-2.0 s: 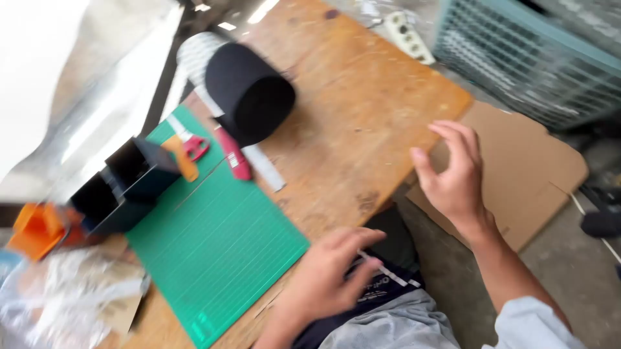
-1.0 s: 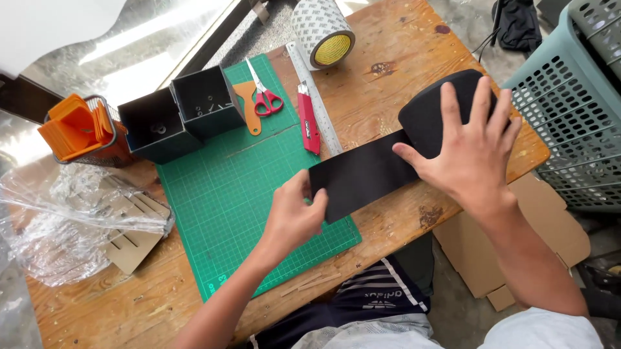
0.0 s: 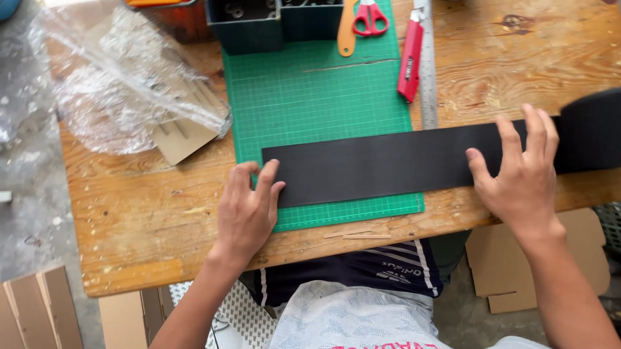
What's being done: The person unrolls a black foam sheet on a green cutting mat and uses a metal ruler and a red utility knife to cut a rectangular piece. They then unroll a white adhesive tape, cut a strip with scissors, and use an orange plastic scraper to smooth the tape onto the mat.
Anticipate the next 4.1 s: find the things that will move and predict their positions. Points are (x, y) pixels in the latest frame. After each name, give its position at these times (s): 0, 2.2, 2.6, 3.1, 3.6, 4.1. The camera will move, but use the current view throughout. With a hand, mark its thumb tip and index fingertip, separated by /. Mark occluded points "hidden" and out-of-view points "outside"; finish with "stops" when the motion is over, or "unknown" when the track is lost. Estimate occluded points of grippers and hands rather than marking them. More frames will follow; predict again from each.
black foam roll: (592, 131) (506, 126) (510, 133) stops
left hand: (279, 181)/(274, 163) (272, 197)/(276, 176) (274, 197)/(277, 173) (272, 195)/(278, 174) (279, 202)/(285, 179) (275, 202)/(281, 179)
right hand: (476, 148)/(500, 119) (486, 148)/(497, 120) (430, 152)/(429, 124) (412, 165)/(443, 126) (397, 176)/(445, 123) (401, 173)/(448, 121)

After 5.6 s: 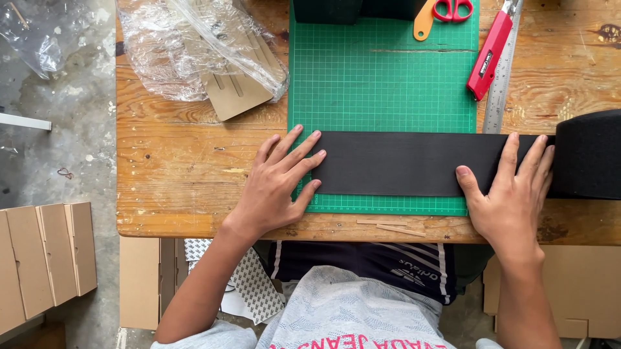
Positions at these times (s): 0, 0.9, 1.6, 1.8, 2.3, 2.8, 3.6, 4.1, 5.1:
right hand: (463, 170)/(516, 134) (461, 171)/(514, 136) (469, 166)/(521, 135) (472, 164)/(523, 134) (474, 165)/(521, 134) (475, 164)/(523, 135) (475, 164)/(519, 136) (477, 165)/(521, 136) (337, 196)/(348, 153)

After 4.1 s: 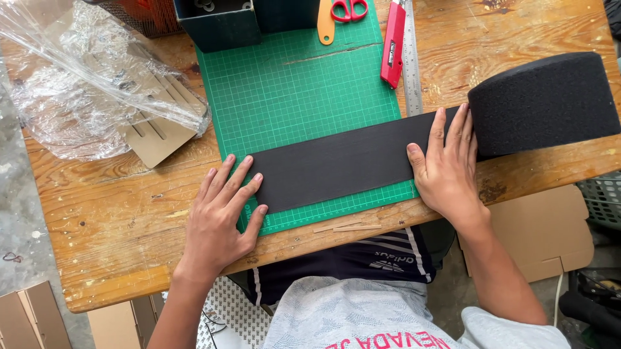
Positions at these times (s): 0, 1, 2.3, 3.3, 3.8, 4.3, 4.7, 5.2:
metal ruler: (411, 58) (411, 58) (411, 58) (411, 58) (411, 58) outside outside (393, 2)
red utility knife: (393, 44) (393, 44) (393, 44) (393, 44) (392, 27) (392, 19) (380, 2) outside
left hand: (265, 205)/(265, 178) (265, 207)/(265, 180) (341, 204)/(345, 180) (363, 156)/(376, 157) (358, 157)/(374, 155) (357, 157)/(373, 155) (358, 157)/(372, 156) (359, 156)/(378, 153)
right hand: (410, 147)/(442, 111) (286, 212)/(285, 168) (361, 172)/(380, 127) (375, 132)/(382, 113) (389, 51)/(419, 37) (381, 37)/(414, 24) (377, 26)/(406, 9) (380, 9)/outside

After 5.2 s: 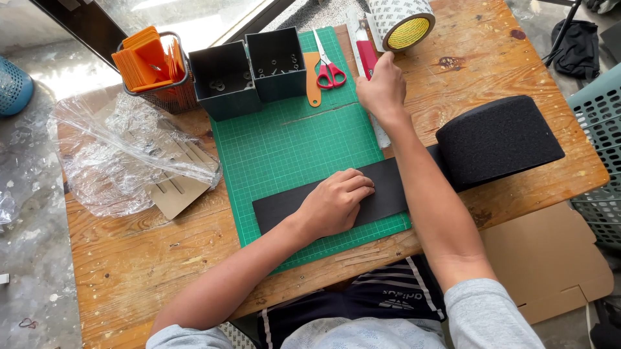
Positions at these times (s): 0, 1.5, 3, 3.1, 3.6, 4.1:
metal ruler: (364, 78) (403, 224) (420, 222) stops
red utility knife: (368, 58) (407, 244) (425, 248) stops
left hand: (354, 196)/(371, 192) (358, 197)/(376, 190) (356, 196)/(381, 180) stops
right hand: (360, 78)/(377, 68) (398, 261)/(409, 249) (409, 262)/(420, 247) stops

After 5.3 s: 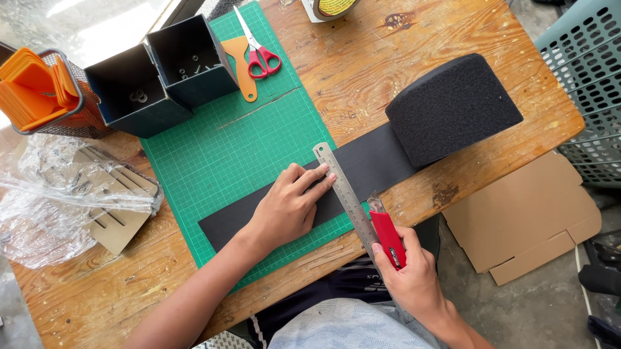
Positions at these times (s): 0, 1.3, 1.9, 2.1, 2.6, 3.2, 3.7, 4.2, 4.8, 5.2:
metal ruler: (364, 228) (359, 238) (352, 240) (353, 243) (362, 253) (359, 243) (364, 253) (356, 259) (347, 233) (355, 238)
red utility knife: (388, 237) (345, 173) (340, 176) (356, 198) (379, 216) (346, 183) (392, 244) (307, 72) (298, 69) (298, 69)
left hand: (310, 194)/(334, 175) (313, 194)/(333, 179) (316, 195)/(331, 181) (314, 195)/(331, 181) (314, 195)/(333, 178) (312, 197)/(334, 181) (310, 197)/(332, 178) (308, 199)/(330, 185) (310, 199)/(332, 182) (307, 192)/(304, 186)
right hand: (374, 250)/(386, 231) (351, 188)/(348, 162) (346, 199)/(352, 170) (363, 225)/(368, 196) (391, 236)/(382, 201) (356, 202)/(357, 175) (401, 267)/(393, 226) (318, 101)/(323, 67) (328, 229)/(356, 200) (395, 281)/(398, 244)

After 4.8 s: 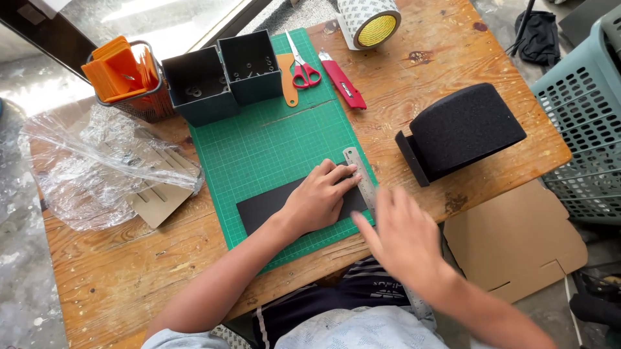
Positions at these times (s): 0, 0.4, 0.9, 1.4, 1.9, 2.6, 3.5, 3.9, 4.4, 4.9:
black foam roll: (464, 132) (464, 132) (464, 132) (464, 132) (464, 132) (450, 133) (393, 51) (418, 45) (418, 45) (401, 41)
rectangular black foam piece: (296, 202) (302, 201) (306, 201) (306, 197) (309, 197) (315, 196) (312, 199) (309, 198) (265, 139) (250, 132)
metal ruler: (378, 218) (388, 219) (365, 63) (337, 57) (339, 63) stops
left hand: (337, 196)/(359, 181) (338, 186)/(338, 180) (339, 191)/(348, 191) (339, 190)/(349, 188) (340, 191)/(349, 190) (340, 190)/(354, 186) (340, 189)/(352, 186) (339, 190)/(347, 189) (339, 186)/(350, 177) (338, 197)/(343, 190)
right hand: (355, 220)/(380, 197) (413, 273)/(416, 240) (392, 102)/(391, 78) (350, 84)/(352, 67) (351, 81)/(355, 72) (443, 144)/(474, 98) (373, 70)/(416, 6) (376, 121)/(409, 112) (321, 135)/(322, 137) (399, 19)/outside

